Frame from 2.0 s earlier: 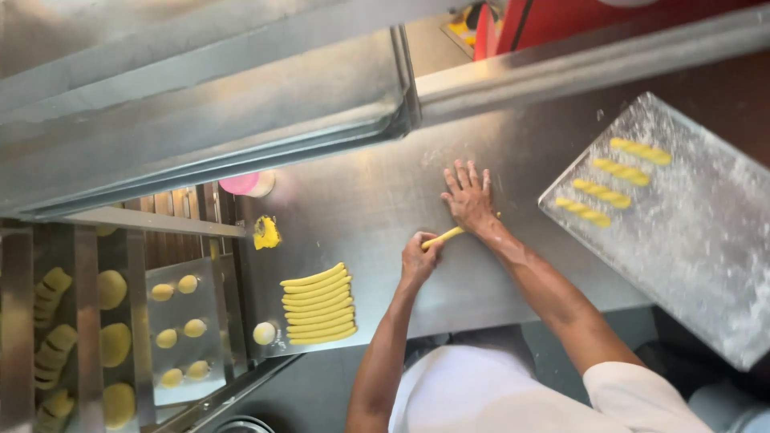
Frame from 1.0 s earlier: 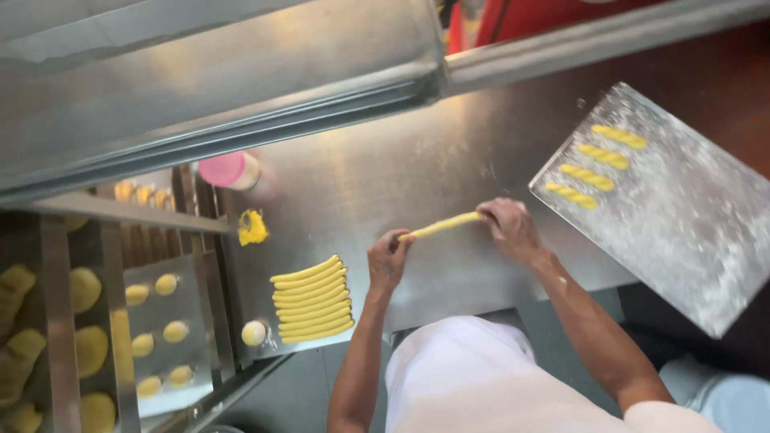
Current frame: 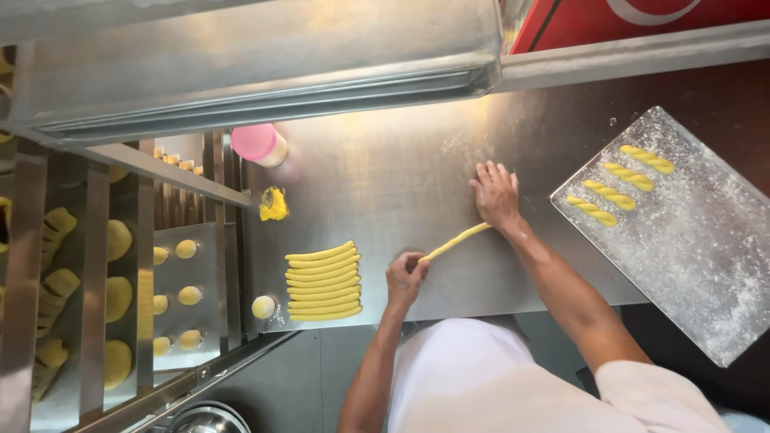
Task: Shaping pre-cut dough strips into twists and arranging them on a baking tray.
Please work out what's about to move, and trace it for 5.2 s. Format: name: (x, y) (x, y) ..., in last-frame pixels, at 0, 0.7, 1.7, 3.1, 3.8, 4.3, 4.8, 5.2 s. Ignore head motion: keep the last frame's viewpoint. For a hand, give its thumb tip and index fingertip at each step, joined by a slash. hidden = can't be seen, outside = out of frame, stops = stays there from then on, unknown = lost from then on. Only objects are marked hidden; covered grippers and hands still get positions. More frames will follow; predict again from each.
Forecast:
yellow dough strip: (463, 236) (481, 271) (496, 291) (475, 267) (471, 259) stops
left hand: (429, 263)/(424, 258) (432, 286)/(431, 280) (505, 314)/(509, 310) (448, 261)/(442, 260) (442, 255)/(439, 256) (446, 258)/(443, 258) (438, 257)/(435, 257) (445, 254)/(438, 260)
right hand: (471, 180)/(479, 164) (492, 301)/(519, 282) (507, 313)/(505, 293) (490, 280)/(489, 256) (493, 265)/(494, 246) (490, 264)/(488, 251) (507, 266)/(502, 259) (514, 266)/(509, 266)

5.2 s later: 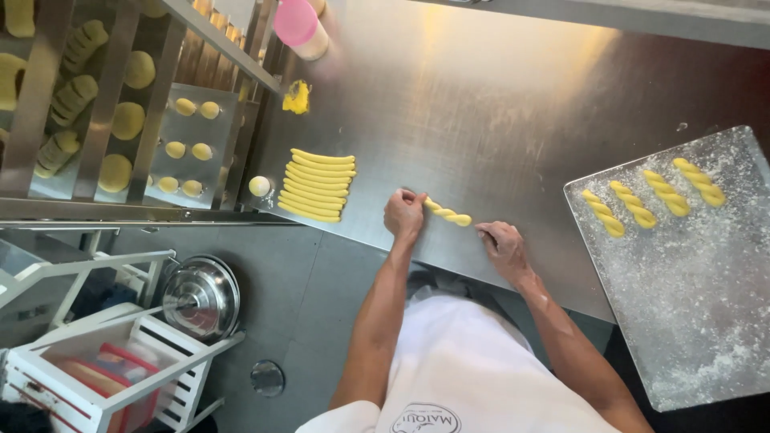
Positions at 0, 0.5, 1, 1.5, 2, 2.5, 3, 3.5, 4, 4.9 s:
yellow dough strip: (448, 213) (444, 211) (442, 212) (440, 214) (441, 210) (447, 221) (440, 205) (436, 194) (449, 182) (456, 213)
left hand: (423, 197)/(415, 200) (410, 188)/(407, 193) (410, 203)/(417, 190) (412, 219)/(421, 198) (411, 204)/(422, 183) (425, 219)/(428, 206) (421, 210)/(422, 205) (420, 196)/(418, 194) (443, 196)/(436, 169) (427, 204)/(432, 201)
right hand: (481, 232)/(476, 230) (480, 228)/(476, 228) (469, 237)/(469, 232) (461, 254)/(463, 250) (467, 233)/(473, 223) (467, 229)/(467, 217) (452, 188)/(474, 168) (452, 180)/(463, 160) (455, 188)/(461, 167) (478, 234)/(488, 222)

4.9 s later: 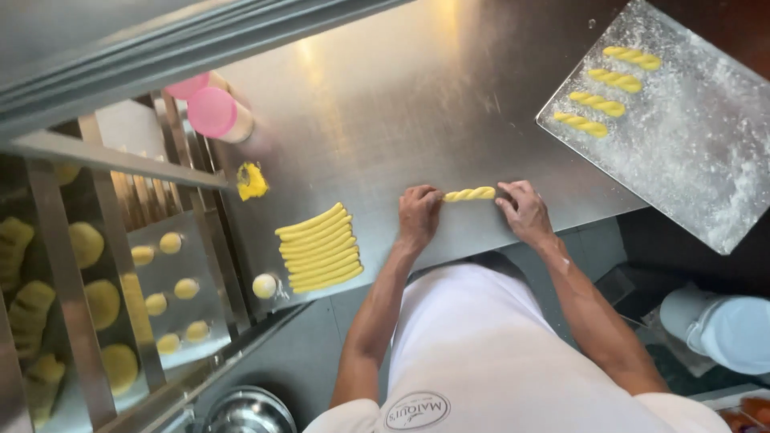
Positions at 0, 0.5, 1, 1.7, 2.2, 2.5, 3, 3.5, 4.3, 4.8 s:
yellow dough strip: (469, 194) (471, 191) (468, 177) (470, 175) (466, 177) (482, 190) (483, 196) (488, 194) stops
left hand: (439, 202)/(443, 196) (448, 203)/(449, 187) (451, 192)/(449, 179) (446, 188)/(446, 170) (444, 190)/(446, 174) (461, 196)/(464, 188) (456, 214)/(463, 204) (465, 203)/(465, 194) stops
right hand: (499, 201)/(499, 185) (488, 207)/(490, 175) (482, 165)/(485, 152) (489, 187)/(487, 159) (485, 184)/(480, 165) (498, 196)/(500, 188) (511, 214)/(516, 192) (507, 204)/(507, 180) (520, 221)/(526, 203) (522, 225)/(525, 210)

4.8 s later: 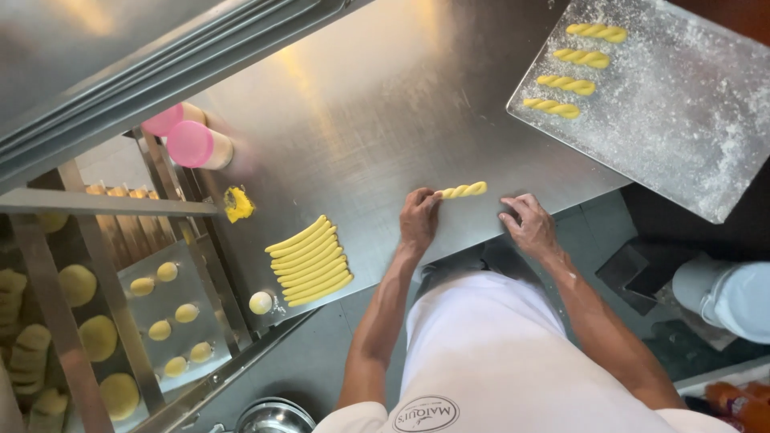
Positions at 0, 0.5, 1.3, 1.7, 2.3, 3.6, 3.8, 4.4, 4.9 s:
yellow dough strip: (462, 190) (477, 189) (463, 197) (461, 205) (465, 207) (438, 171) (452, 183) (445, 189) (444, 193)
left hand: (437, 200)/(440, 196) (446, 201)/(449, 194) (450, 229)/(449, 204) (442, 210)/(445, 204) (445, 211)/(446, 206) (418, 180)/(406, 165) (450, 216)/(442, 190) (433, 200)/(431, 187) (439, 216)/(438, 188)
right hand: (502, 217)/(502, 202) (511, 201)/(504, 192) (483, 219)/(472, 193) (477, 212)/(475, 192) (483, 208)/(483, 201) (429, 142)/(425, 123) (474, 214)/(466, 185) (466, 203)/(465, 180) (459, 212)/(456, 178)

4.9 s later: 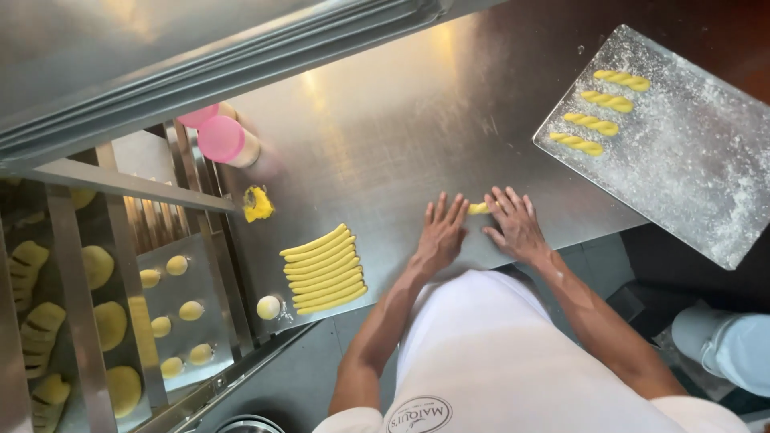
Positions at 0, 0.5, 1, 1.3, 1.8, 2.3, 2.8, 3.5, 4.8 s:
yellow dough strip: (478, 208) (483, 216) (578, 127) (654, 62) (645, 71) (645, 61) stops
yellow dough strip: (332, 304) (332, 304) (332, 304) (332, 304) (332, 304) (332, 304) (332, 304) (332, 304) (324, 289)
left hand: (465, 232)/(467, 204) (464, 224)/(465, 207) (559, 134)/(565, 124) (651, 52)/(648, 49) (618, 67)/(605, 67) (643, 48)/(624, 56) (540, 117)/(542, 103) (430, 224)/(426, 214) (321, 305)/(321, 288)
right hand: (484, 230)/(486, 197) (500, 232)/(500, 203) (599, 126)/(603, 112) (666, 68)/(674, 55) (675, 69)/(685, 47) (678, 66)/(679, 55) (672, 66)/(675, 54) (518, 212)/(514, 212) (341, 286)/(336, 281)

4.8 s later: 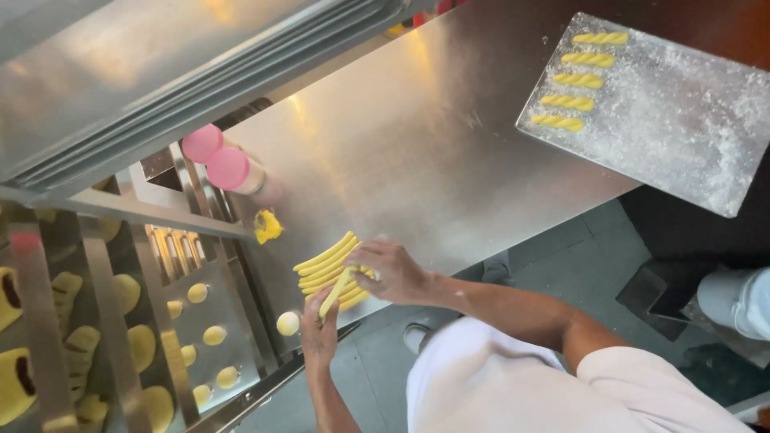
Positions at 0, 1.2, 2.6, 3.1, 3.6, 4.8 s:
yellow dough strip: (337, 290) (469, 229) (458, 220) (481, 233) (484, 238) (430, 231)
left hand: (335, 301)/(334, 286) (444, 242)/(446, 228) (431, 244)/(426, 238) (441, 258)/(438, 252) (480, 285)/(482, 280) (422, 213)/(419, 215)
right hand: (350, 270)/(344, 266) (487, 240)/(497, 216) (446, 160)/(446, 146) (502, 238)/(519, 208) (536, 243)/(528, 239) (418, 241)/(427, 216)

